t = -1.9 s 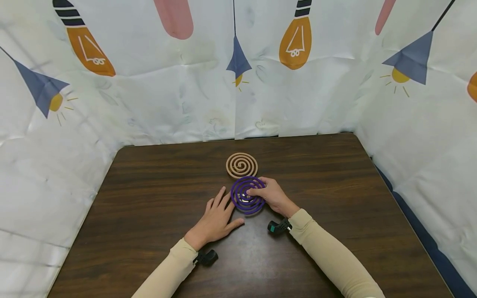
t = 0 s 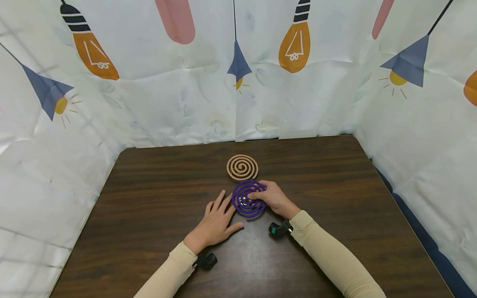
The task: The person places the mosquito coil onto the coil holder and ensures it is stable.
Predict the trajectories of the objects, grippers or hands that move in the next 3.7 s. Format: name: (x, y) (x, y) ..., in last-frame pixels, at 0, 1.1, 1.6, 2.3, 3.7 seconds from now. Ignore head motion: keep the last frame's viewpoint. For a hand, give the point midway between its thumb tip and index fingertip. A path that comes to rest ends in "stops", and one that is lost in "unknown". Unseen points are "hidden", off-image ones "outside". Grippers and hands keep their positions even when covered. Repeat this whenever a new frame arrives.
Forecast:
right hand: (241, 193) (241, 195) (242, 194) (248, 191) (263, 188)

